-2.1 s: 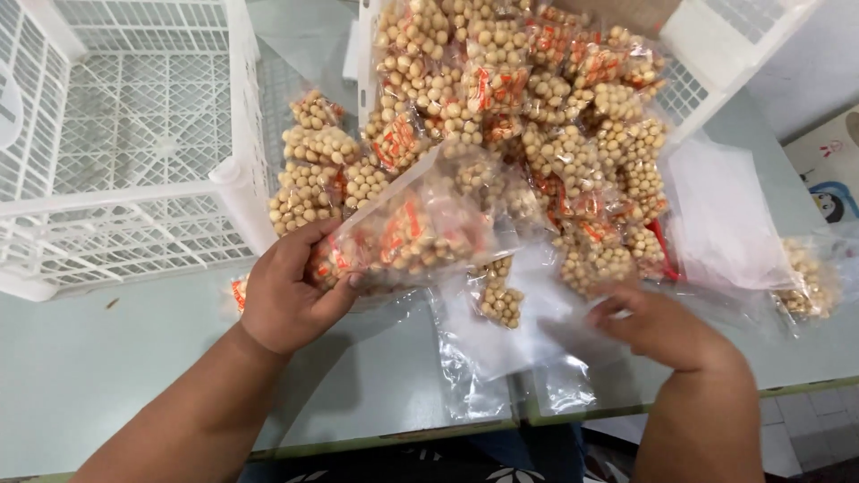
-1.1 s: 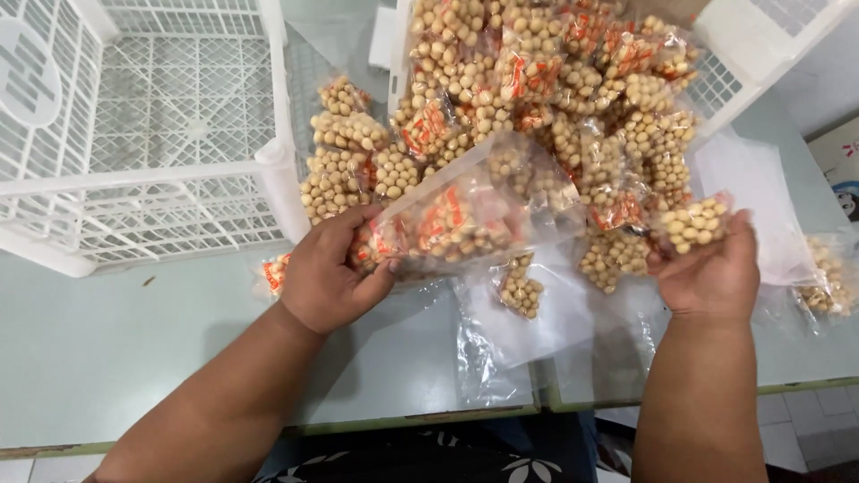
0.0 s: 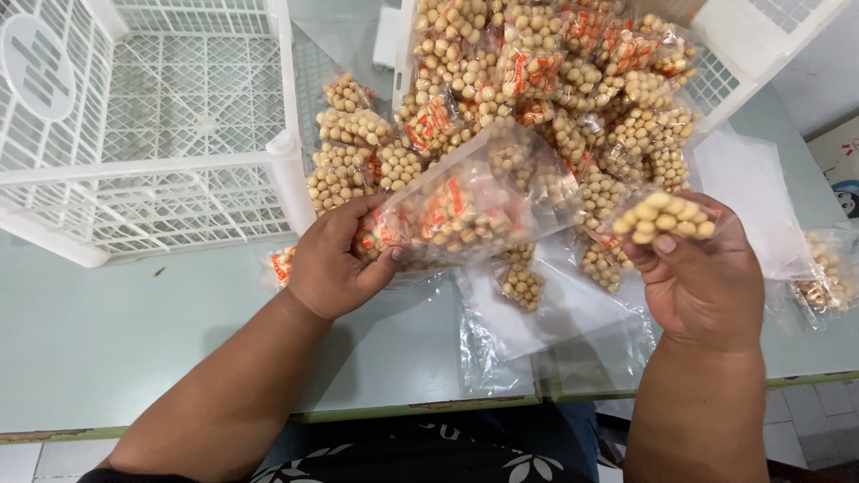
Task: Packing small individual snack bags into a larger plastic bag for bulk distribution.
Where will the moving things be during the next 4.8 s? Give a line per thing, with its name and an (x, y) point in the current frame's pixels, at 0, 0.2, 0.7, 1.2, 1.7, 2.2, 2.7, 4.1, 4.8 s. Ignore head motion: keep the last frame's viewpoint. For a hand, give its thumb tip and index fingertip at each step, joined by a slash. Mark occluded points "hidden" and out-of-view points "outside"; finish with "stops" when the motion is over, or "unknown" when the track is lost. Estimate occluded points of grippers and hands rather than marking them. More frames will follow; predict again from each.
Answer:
large clear plastic bag of snack packets: (463, 205) (463, 215) (469, 235) (480, 255) (471, 253) (467, 251) (472, 243) (465, 207) (460, 203)
small packet of round snacks: (662, 219) (650, 242) (602, 240) (549, 235) (481, 251) (459, 249) (457, 245) hidden hidden
left hand: (398, 250)/(377, 198) (402, 255)/(381, 202) (405, 268)/(392, 214) (411, 278)/(404, 224) (410, 277)/(404, 223) (417, 291)/(406, 224) (415, 280)/(427, 253) (401, 252)/(381, 207) (400, 249)/(379, 205)
right hand: (657, 241)/(678, 210) (632, 256)/(638, 231) (605, 254)/(621, 228) (567, 226)/(573, 226) (510, 242)/(503, 240) (500, 254)/(487, 248) (505, 268)/(479, 226) (502, 247)/(503, 219) (510, 255)/(511, 242)

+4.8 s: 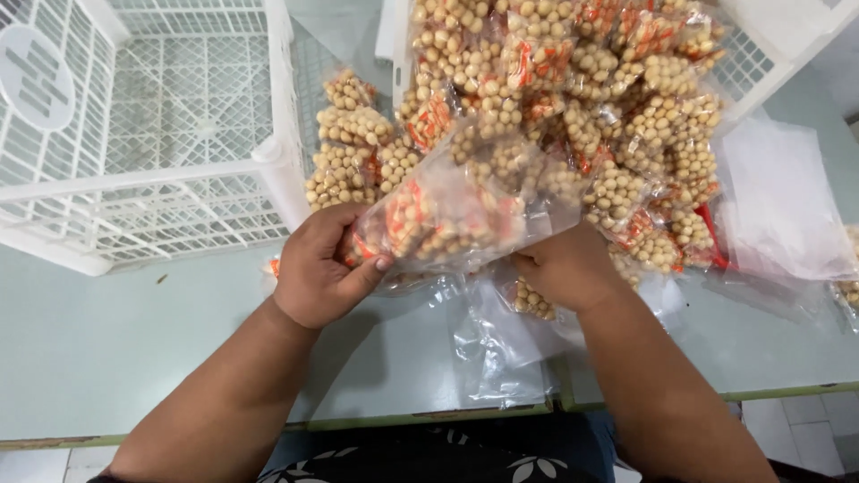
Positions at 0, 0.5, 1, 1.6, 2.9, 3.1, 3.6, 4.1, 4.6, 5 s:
large clear plastic bag of snack packets: (456, 208) (458, 214) (456, 220) (457, 236) (464, 259) (475, 255) (468, 251) (467, 263) (454, 260) (452, 261)
small packet of round snacks: hidden (659, 195) (709, 218) (629, 207) (531, 239) (511, 240) (494, 236) (485, 250) (466, 247) (454, 249)
left hand: (393, 259)/(371, 212) (392, 261)/(376, 209) (396, 268)/(377, 217) (404, 286)/(384, 221) (406, 293)/(397, 255) (412, 289)/(404, 257) (408, 277)/(395, 261) (417, 288)/(398, 254) (404, 279)/(391, 249) (399, 282)/(386, 261)
right hand: (515, 259)/(518, 244) (683, 198)/(666, 177) (756, 206)/(757, 185) (621, 247)/(645, 163) (554, 254)/(549, 178) (530, 251)/(563, 182) (529, 219)/(532, 200) (524, 277)/(520, 213) (502, 291)/(498, 285) (491, 255)/(526, 270)

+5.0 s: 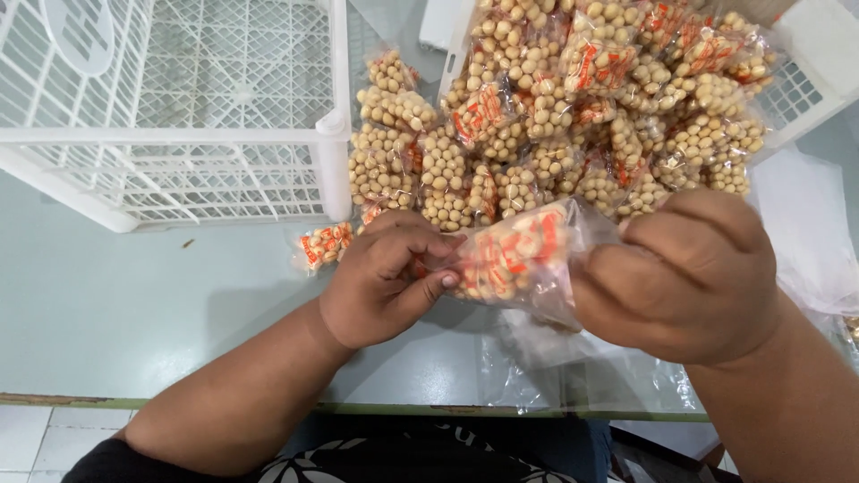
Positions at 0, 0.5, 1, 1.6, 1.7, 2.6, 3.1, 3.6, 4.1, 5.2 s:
large clear plastic bag of snack packets: (517, 258) (518, 260) (511, 259) (488, 269) (485, 272) (450, 262) (456, 259) (456, 265) (451, 269) (461, 251)
small packet of round snacks: (523, 246) (532, 255) (511, 255) (488, 268) (482, 271) (442, 260) (448, 253) (438, 265) (432, 268) hidden
left hand: (453, 273)/(444, 250) (455, 274)/(442, 247) (452, 274)/(442, 248) (466, 330)/(454, 236) (470, 338)/(456, 234) (445, 306)/(444, 239) (438, 299)/(443, 232) (436, 314)/(435, 222) (460, 336)/(448, 216) (441, 319)/(422, 206)
right hand: (563, 255)/(598, 275) (547, 288)/(573, 260) (528, 306)/(556, 275) (515, 313)/(538, 305) (505, 317)/(529, 310) (476, 274)/(477, 280) (506, 292)/(498, 283) (485, 299)/(482, 302) (475, 299)/(470, 306) (496, 328)/(479, 278)

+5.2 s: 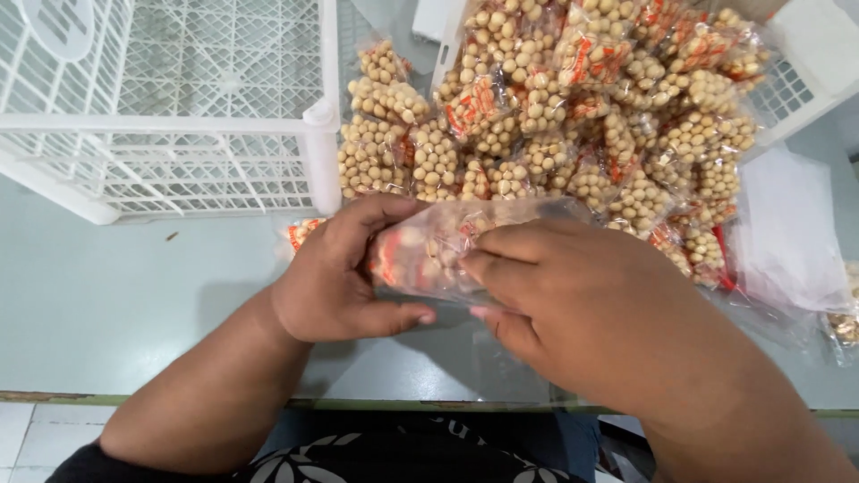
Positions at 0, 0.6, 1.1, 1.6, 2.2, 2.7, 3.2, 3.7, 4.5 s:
large clear plastic bag of snack packets: (450, 248) (429, 189) (406, 179) (437, 183) (439, 181) (454, 192) (430, 208) (440, 214) (453, 210)
small packet of round snacks: hidden (463, 261) (462, 248) (481, 260) (594, 234) (706, 196) (502, 167) (483, 210) (497, 215)
left hand: (429, 317)/(410, 203) (388, 260)/(372, 199) (387, 241)/(363, 188) (399, 256)/(376, 203) (404, 263)/(381, 207) (403, 270)/(387, 204) (406, 279)/(395, 221) stops
right hand: (484, 326)/(467, 276) (659, 217)/(633, 216) (452, 269)/(462, 237) (468, 276)/(484, 258) (607, 222)/(590, 200) (697, 211)/(734, 136) (519, 162)/(510, 161) (521, 213)/(498, 209) (522, 260)/(542, 248)

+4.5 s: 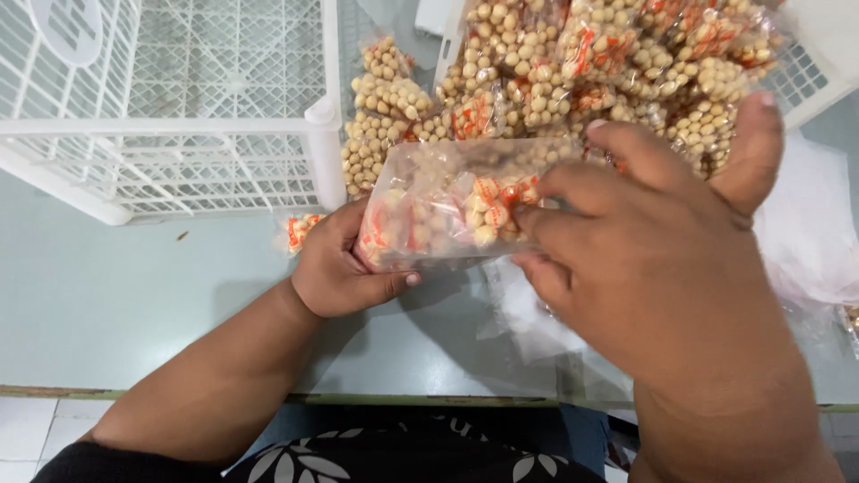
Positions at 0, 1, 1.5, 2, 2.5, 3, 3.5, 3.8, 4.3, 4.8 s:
large clear plastic bag of snack packets: (456, 204) (426, 176) (431, 185) (440, 203) (414, 211) (414, 219) (406, 226) (409, 229) (409, 232) (437, 243)
small packet of round snacks: (499, 208) (453, 155) (463, 165) (483, 203) hidden hidden hidden hidden hidden hidden
small packet of round snacks: hidden hidden (623, 158) (538, 174) (429, 187) (437, 212) (395, 229) (380, 230) (397, 231) (416, 249)
left hand: (414, 277)/(404, 214) (396, 244)/(371, 209) (405, 254)/(381, 215) (409, 275)/(394, 212) (412, 280)/(397, 217) (414, 279)/(401, 208) (399, 277)/(395, 215) (410, 290)/(392, 193) (418, 287)/(409, 179) (443, 315)/(423, 192)
right hand: (525, 253)/(546, 240) (485, 223)/(490, 189) (620, 176)/(620, 152) (567, 186)/(592, 167) (483, 227)/(473, 210) (456, 260)/(470, 231) (443, 276)/(422, 235) (448, 342)/(416, 239) (458, 316)/(428, 247) (474, 304)/(458, 294)

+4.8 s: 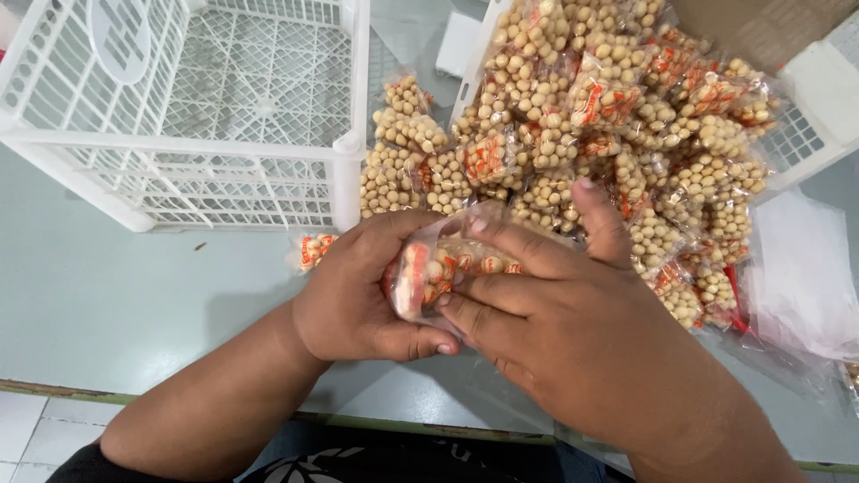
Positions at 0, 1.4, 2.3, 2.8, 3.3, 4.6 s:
large clear plastic bag of snack packets: (450, 272) (476, 242) (469, 234) (312, 90) (310, 59) (346, 74)
small packet of round snacks: (429, 276) (444, 240) (429, 235) hidden hidden hidden
left hand: (450, 342)/(440, 223) (462, 290)/(456, 214) (428, 303)/(407, 213) (239, 14)/outside outside (345, 129)/(282, 123)
right hand: (481, 333)/(466, 322) (509, 263)/(508, 276) (597, 293)/(676, 185) (686, 398)/(725, 379) (671, 394)/(694, 376) (726, 383)/(714, 386)

